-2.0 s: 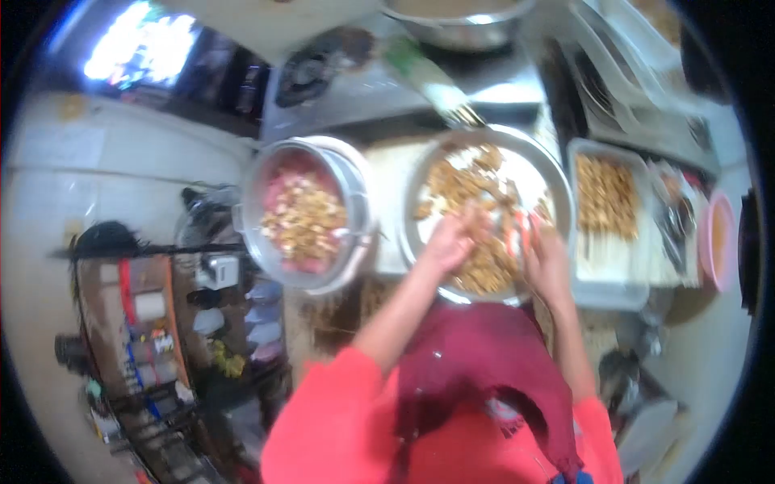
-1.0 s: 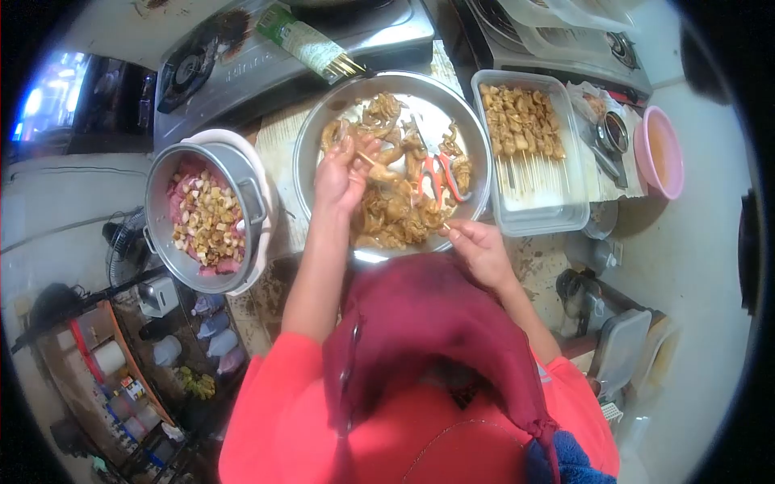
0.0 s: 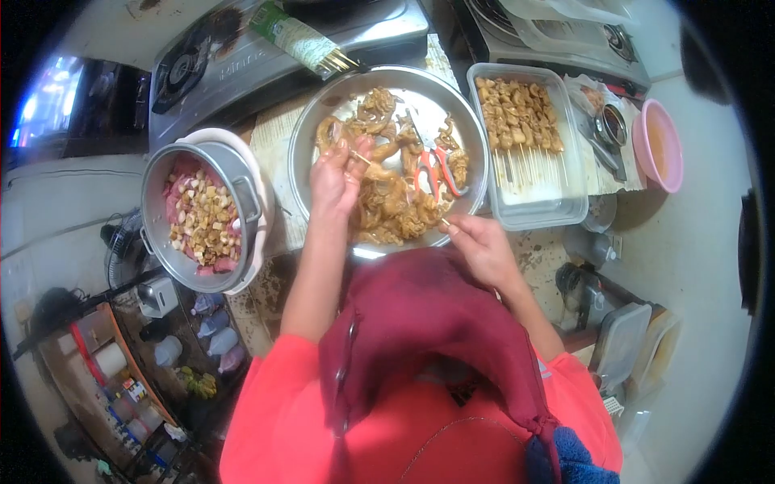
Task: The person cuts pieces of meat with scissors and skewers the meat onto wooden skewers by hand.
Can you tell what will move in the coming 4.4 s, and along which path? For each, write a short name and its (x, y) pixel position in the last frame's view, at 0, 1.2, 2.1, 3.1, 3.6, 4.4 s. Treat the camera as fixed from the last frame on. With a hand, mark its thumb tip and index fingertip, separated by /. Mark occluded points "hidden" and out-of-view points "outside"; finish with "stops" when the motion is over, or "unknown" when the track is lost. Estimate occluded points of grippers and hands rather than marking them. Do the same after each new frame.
wooden skewer loaded with meat: (400, 188) (404, 183) (410, 174) (419, 175) (509, 182) (528, 191)
marinated meat piece: (349, 143) (367, 139) (373, 126) (394, 129) (517, 131) (543, 155)
left hand: (342, 143)/(348, 137) (358, 124)/(363, 120) (368, 112)/(372, 106) (381, 107)/(394, 108) (491, 123)/(489, 118) (489, 192)/(488, 182)
right hand: (453, 227)/(448, 227) (457, 223)/(450, 215) (449, 216)/(444, 209) (455, 225)/(448, 219) (518, 208)/(508, 198) (522, 226)/(515, 219)

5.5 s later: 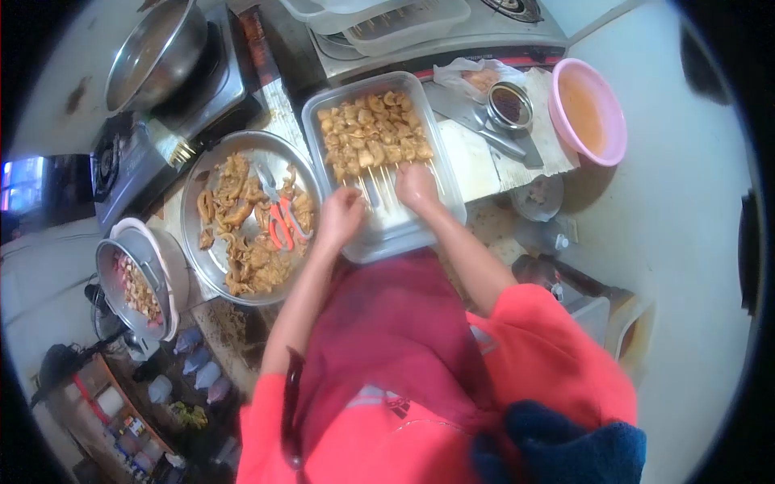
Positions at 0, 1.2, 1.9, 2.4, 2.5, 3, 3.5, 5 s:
orange-handled scissors: (279, 211) (279, 211) (279, 211) (279, 211) (279, 211) (279, 211) (279, 211) (276, 228)
wooden skewer: hidden hidden hidden (178, 152) (200, 157) (340, 267) (249, 248) (248, 261)
marinated meat strip: hidden hidden hidden hidden hidden hidden (205, 235) (226, 236)
left hand: (359, 199)/(355, 194) (366, 181)/(363, 186) (252, 264)/(237, 254) (242, 275)/(239, 264) (221, 259)/(222, 251) (204, 238)/(197, 230) (211, 240)/(205, 232) (221, 232)/(229, 229)
right hand: (402, 173)/(403, 178) (404, 178)/(409, 182) (321, 164)/(323, 155) (190, 153)/(193, 150) (215, 164)/(222, 159) (384, 191)/(380, 198) (260, 270)/(258, 267) (259, 245)/(267, 243)

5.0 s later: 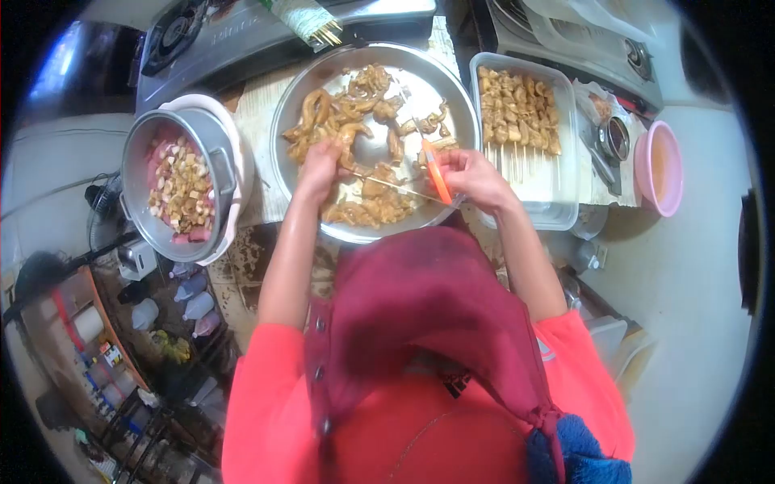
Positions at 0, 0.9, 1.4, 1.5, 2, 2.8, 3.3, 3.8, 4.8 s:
orange-handled scissors: (430, 161) (395, 145) (408, 133) stops
wooden skewer: (397, 186) (398, 193) (399, 197) (412, 202) (469, 181) (398, 168) (414, 158) (424, 165) (400, 176)
curled marinated meat piece: hidden hidden hidden hidden hidden hidden hidden (367, 165) (333, 134)
marinated meat strip: (343, 150) (352, 160) (380, 122) (373, 109) (359, 111) (310, 112) (340, 117) hidden hidden
left hand: (339, 143)/(348, 144) (354, 150)/(355, 151) (368, 106)/(382, 108) (365, 82)/(378, 87) (362, 109)/(366, 98) (323, 114)/(315, 98) (347, 125)/(346, 117) (368, 164)/(359, 153) (343, 132)/(342, 122)
right hand: (430, 173)/(428, 174) (405, 164)/(399, 158) (419, 216)/(422, 214) (429, 228)/(430, 228) (475, 197)/(467, 192) (443, 220)/(436, 208) (455, 211)/(446, 198) (456, 203)/(449, 193) (445, 217)/(442, 218)

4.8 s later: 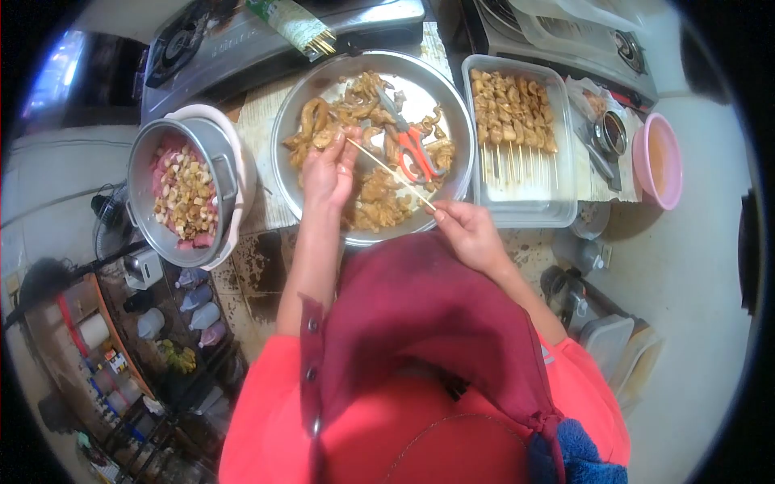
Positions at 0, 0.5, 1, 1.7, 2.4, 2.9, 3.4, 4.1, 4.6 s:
orange-handled scissors: (404, 136) (404, 136) (404, 136) (404, 136) (404, 136) (404, 136) (404, 136) (397, 128) (412, 166)
wooden skewer: (395, 177) (394, 181) (401, 176) (404, 178) (386, 172) (369, 145) (410, 172) (397, 188) (397, 188)
curled marinated meat piece: (329, 139) (327, 142) (341, 137) (343, 142) (338, 139) (374, 158) (423, 181) hidden hidden
marinated meat chunk: hidden hidden hidden hidden hidden hidden (365, 192) (350, 164) (362, 146)
left hand: (339, 136)/(338, 127) (332, 133)/(340, 130) (337, 137)/(347, 127) (333, 129)/(349, 130) (323, 122)/(336, 118) (363, 138)/(378, 140) (375, 213)/(368, 206) (356, 163)/(351, 143) (352, 129)/(350, 127)
right hand: (439, 215)/(438, 217) (436, 214)/(430, 209) (436, 210)/(430, 202) (441, 207)/(434, 204) (418, 203)/(410, 203) (387, 165)/(386, 159) (446, 196)/(440, 194) (407, 150)/(410, 141) (412, 199)/(407, 183)

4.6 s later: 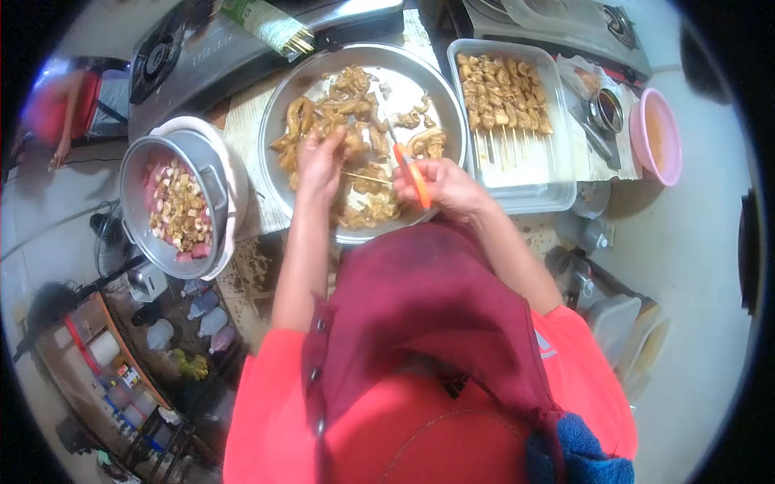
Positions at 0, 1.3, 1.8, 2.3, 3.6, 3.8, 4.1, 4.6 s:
wooden skewer: (383, 181) (383, 181) (383, 181) (392, 169) (369, 180) stops
curled marinated meat piece: hidden hidden hidden (413, 176) (392, 187) stops
marinated meat chunk: (349, 143) (346, 142) (322, 150) (301, 149) (309, 147) (312, 147) (312, 149) (313, 136)
left hand: (338, 127)/(335, 124) (343, 139)/(343, 138) (321, 153)/(322, 144) (305, 151)/(304, 143) (299, 141)/(309, 137) (305, 140)/(316, 136) (301, 139)/(311, 135) (294, 127)/(309, 123)
right hand: (404, 195)/(398, 178) (400, 166)/(413, 172) (421, 199)/(426, 179) (439, 191)/(434, 190) (427, 201)/(426, 201) (432, 199)/(429, 198) (421, 203)/(412, 201) (427, 204)/(416, 199)

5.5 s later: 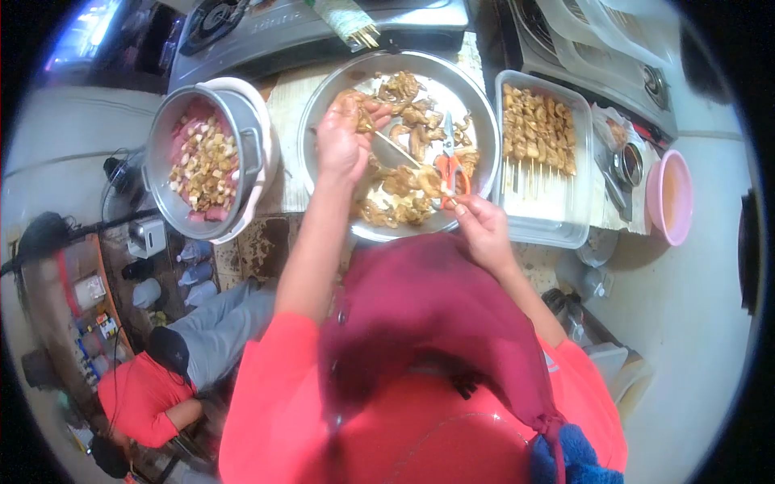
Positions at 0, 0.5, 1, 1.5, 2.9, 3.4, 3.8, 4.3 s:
wooden skewer: (414, 162) (407, 166) (400, 163) (383, 169) (396, 162) (441, 164) (450, 172) (466, 159)
curled marinated meat piece: (429, 181) (419, 184) (411, 180) (408, 177) (401, 181) (463, 154) (472, 165) (480, 171)
marinated meat chunk: (362, 116) (354, 118) (355, 116) (322, 133) (382, 144) (428, 152) (460, 158) (469, 156)
left hand: (351, 100)/(361, 97) (336, 107)/(348, 102) (342, 108)/(353, 100) (305, 123)/(314, 120) (370, 127)/(383, 125) (390, 174)/(384, 167) (411, 191)/(405, 187) (387, 141)/(385, 133)
right hand: (457, 207)/(449, 202) (446, 210)/(436, 203) (437, 207)/(432, 205) (433, 198)/(425, 191) (430, 201)/(423, 198) (474, 177)/(465, 173) (486, 191)/(475, 187) (495, 196)/(485, 193)

